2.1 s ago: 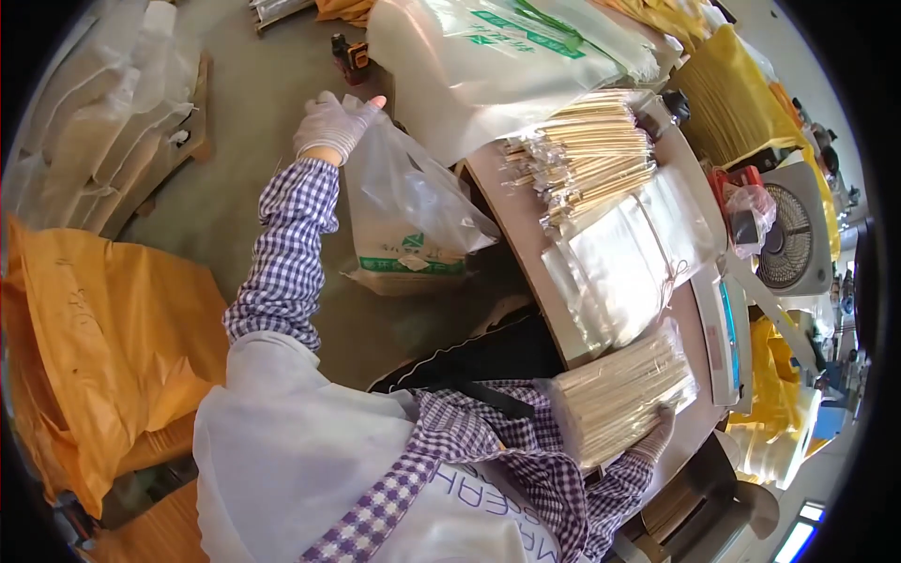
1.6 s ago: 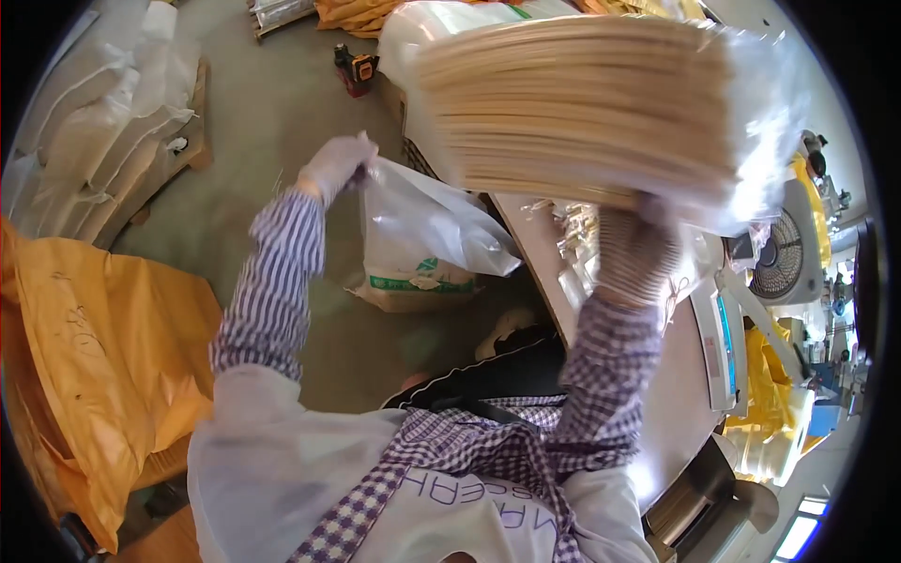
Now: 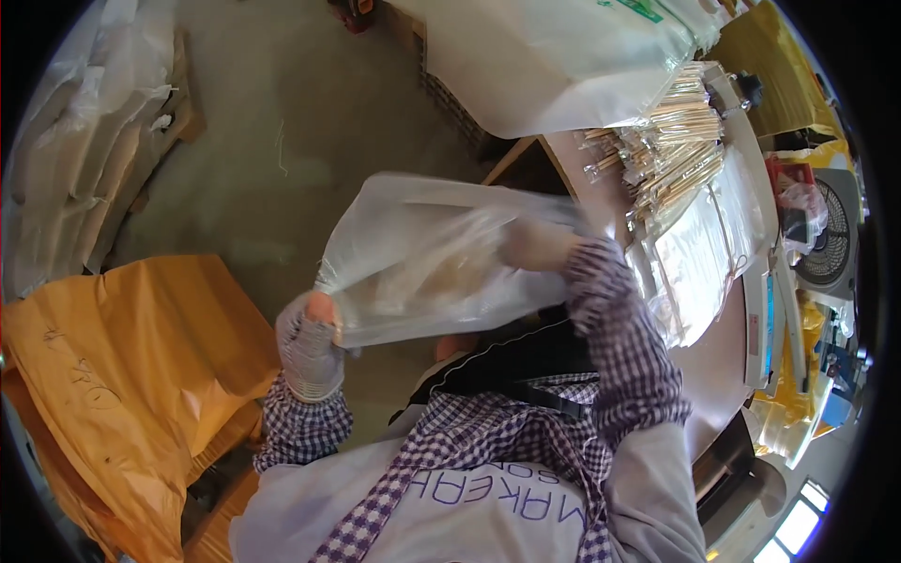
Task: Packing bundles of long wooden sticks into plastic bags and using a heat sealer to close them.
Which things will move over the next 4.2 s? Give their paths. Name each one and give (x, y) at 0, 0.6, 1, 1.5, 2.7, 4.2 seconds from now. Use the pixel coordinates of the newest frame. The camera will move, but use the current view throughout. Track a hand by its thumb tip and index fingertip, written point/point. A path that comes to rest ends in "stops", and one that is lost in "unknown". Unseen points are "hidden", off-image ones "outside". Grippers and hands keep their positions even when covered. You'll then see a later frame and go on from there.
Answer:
large plastic bag with green print: (422, 253) (481, 187) (551, 246) stops
bundle of wrapped wooden sticks: hidden hidden (728, 478) (684, 459) (706, 393) (664, 475)
left hand: (311, 299)/(339, 328) (346, 130)/(365, 155) (686, 436)/(687, 426) (698, 461)/(718, 429) (732, 364)/(716, 335) (683, 435)/(664, 427)
right hand: (504, 256)/(501, 245) (691, 277)/(692, 253) (692, 470)/(710, 466) (693, 480)/(691, 498) (727, 382)/(731, 392) (702, 445)/(705, 404)

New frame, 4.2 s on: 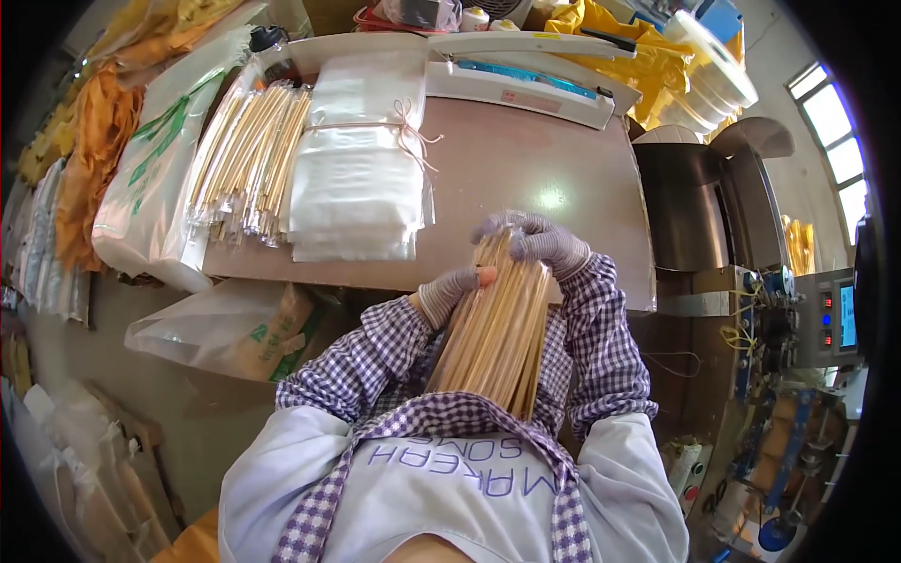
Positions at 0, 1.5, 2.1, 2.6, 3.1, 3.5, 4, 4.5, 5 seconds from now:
bundle of wrapped wooden sticks: (496, 324) (449, 321) (466, 335) (495, 337) (493, 322) (512, 334) (538, 318) (557, 162) (569, 126)
clear plastic bag: hidden (381, 181) (400, 188) (482, 207) (496, 214) (529, 209) (536, 254) (566, 139) (584, 86)
left hand: (490, 268)/(506, 273) (405, 232)/(396, 223) (438, 262)/(427, 253) (471, 288)/(469, 281) (447, 315)/(441, 279) (477, 309)/(467, 311) (511, 291)/(496, 297) (530, 23)/(514, 24) outside
right hand: (512, 249)/(482, 222) (429, 232)/(416, 241) (425, 243)/(405, 208) (499, 241)/(487, 222) (516, 317)/(529, 304) (538, 314)/(551, 308) (574, 308)/(574, 291) (687, 108)/(682, 109) (743, 90)/(735, 75)

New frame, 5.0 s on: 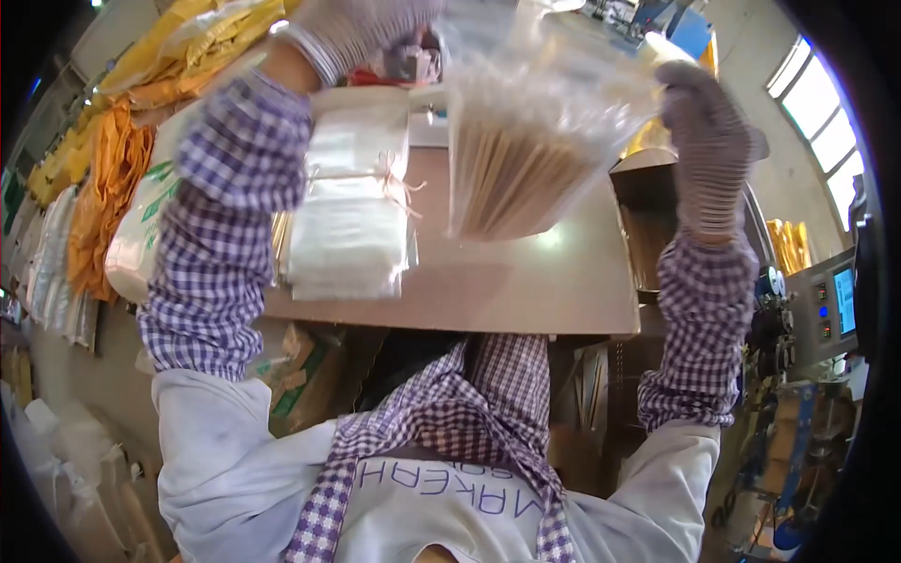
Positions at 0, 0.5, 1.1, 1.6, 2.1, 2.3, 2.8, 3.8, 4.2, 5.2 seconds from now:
large plastic bag with green print: (293, 373) (293, 373) (293, 373) (293, 373) (293, 373) (293, 373) (293, 373) (208, 392) (209, 400) (208, 388)
heat sealer with lever arm: (434, 101) (434, 101) (509, 86) (500, 110) (494, 110) (499, 111) (479, 108) stops
bundle of wrapped wooden sticks: (521, 169) (517, 226) (534, 187) (528, 198) (526, 194) (528, 194) (517, 224) (233, 311) (227, 358) (246, 381)
clear plastic bag: (532, 134) (524, 191) (537, 174) (527, 195) (527, 191) (529, 190) (517, 219) (233, 301) (224, 350) (244, 381)
left hand: (441, 34)/(426, 53) (462, 163)/(436, 109) (528, 158)/(530, 158) (508, 163)/(510, 169) (504, 172)/(492, 175) (487, 241)/(469, 225) (148, 374)/(143, 391) (219, 408)/(233, 421) (204, 441)/(224, 446) (200, 445)/(219, 449)
right hand: (672, 107)/(664, 96) (627, 138)/(620, 135) (602, 67)/(604, 60) (559, 126)/(577, 111) (554, 125)/(577, 109) (554, 126)/(579, 109) (523, 194)/(523, 188) (265, 295)/(265, 272) (255, 330)/(251, 328) (262, 379)/(265, 368)

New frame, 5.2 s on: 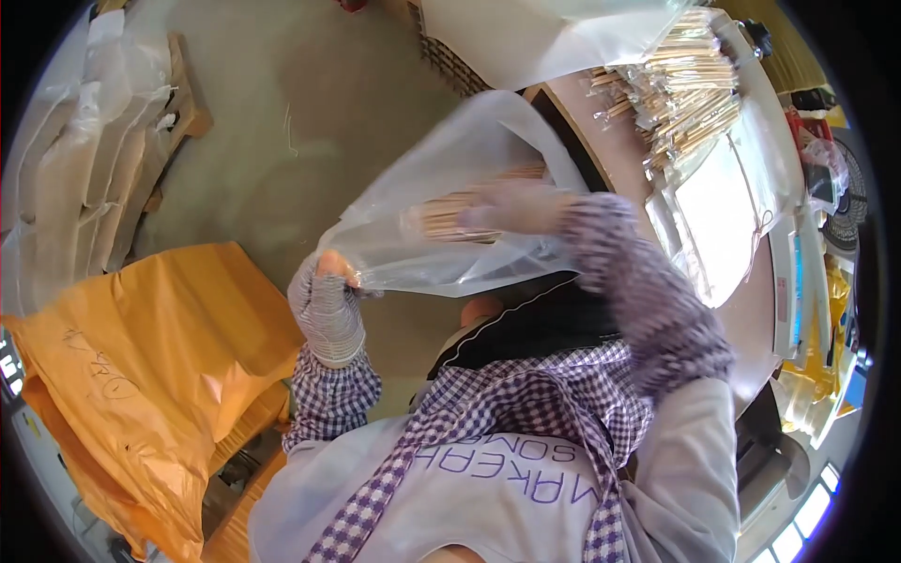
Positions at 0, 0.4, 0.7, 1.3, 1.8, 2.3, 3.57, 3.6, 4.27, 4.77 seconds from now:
large plastic bag with green print: (450, 204) (462, 195) (427, 193) (392, 175) (446, 167) (352, 210) (338, 237) (334, 240) (325, 227) (322, 223)
bundle of wrapped wooden sticks: (472, 211) (478, 221) (530, 212) hidden hidden hidden hidden hidden hidden hidden
clear plastic bag: (472, 211) (479, 222) (533, 215) hidden hidden hidden hidden hidden hidden hidden
left hand: (323, 255)/(349, 278) (305, 219)/(328, 250) (143, 242)/(178, 253) (499, 229)/(438, 141) (475, 171)/(460, 154) (300, 217)/(305, 218) (243, 247)/(248, 240) (240, 251)/(245, 243) (256, 239)/(259, 233) (264, 239)/(266, 231)
right hand: (476, 215)/(475, 195) (590, 167)/(578, 158) (632, 108)/(614, 94) (511, 164)/(507, 155) (562, 176)/(560, 168) (463, 284)/(458, 254) (469, 218)/(471, 210) (462, 225)/(462, 215) (442, 260)/(433, 237) (412, 263)/(400, 234)

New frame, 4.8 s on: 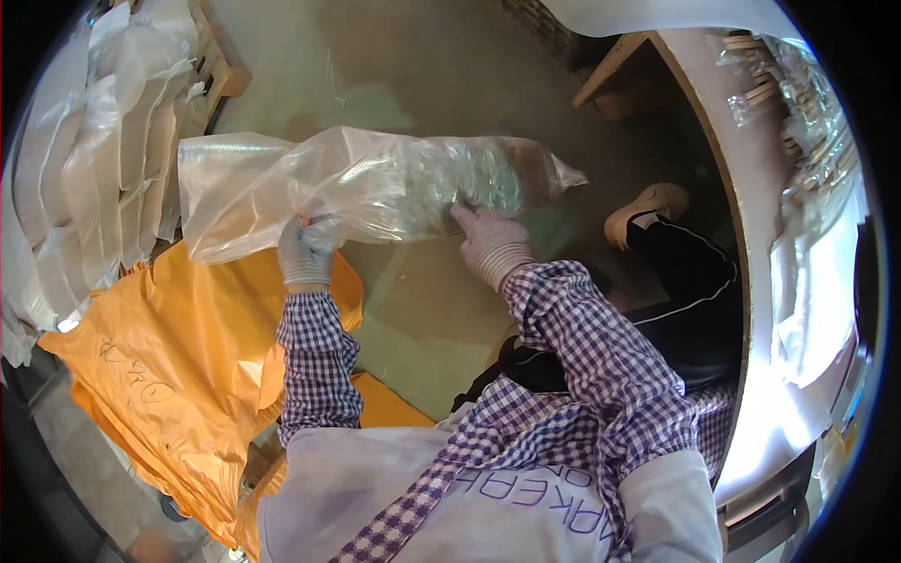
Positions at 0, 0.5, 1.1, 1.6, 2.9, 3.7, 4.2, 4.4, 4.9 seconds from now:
large plastic bag with green print: (373, 186) (409, 146) (519, 93) (670, 380) stops
bundle of wrapped wooden sticks: hidden hidden (756, 511) (756, 511) (789, 445) (801, 489) hidden (735, 541) (707, 519)
left hand: (300, 214)/(303, 205) (405, 170)/(414, 178) (600, 67)/(588, 54) unknown
right hand: (477, 243)/(466, 205) (516, 251)/(512, 238) (700, 479)/(711, 467) (769, 495)/(776, 501) (798, 438)/(801, 441) unknown

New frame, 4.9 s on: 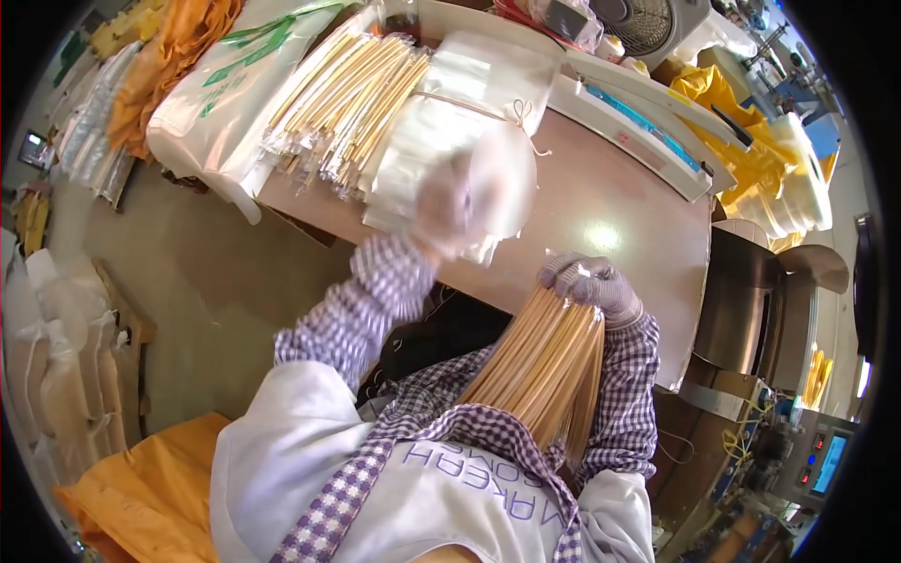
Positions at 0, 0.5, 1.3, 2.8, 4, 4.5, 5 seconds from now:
bundle of wrapped wooden sticks: (542, 366) (529, 362) (523, 354) (518, 358) (538, 350) (553, 345) (641, 204)
clear plastic bag: hidden (455, 203) (465, 185) (572, 219) (564, 243) (569, 291) (618, 205)
left hand: (509, 193)/(504, 165) (432, 234)/(419, 228) (460, 190)/(452, 177) (582, 361)/(575, 349) (505, 337)/(513, 317) (521, 359)/(516, 347) (638, 92)/(624, 89)
right hand: (576, 296)/(560, 293) (577, 277)/(561, 281) (538, 258)/(521, 264) (596, 290)/(576, 276) (566, 354)/(551, 345) (571, 368)/(572, 360) (720, 196)/(719, 205)

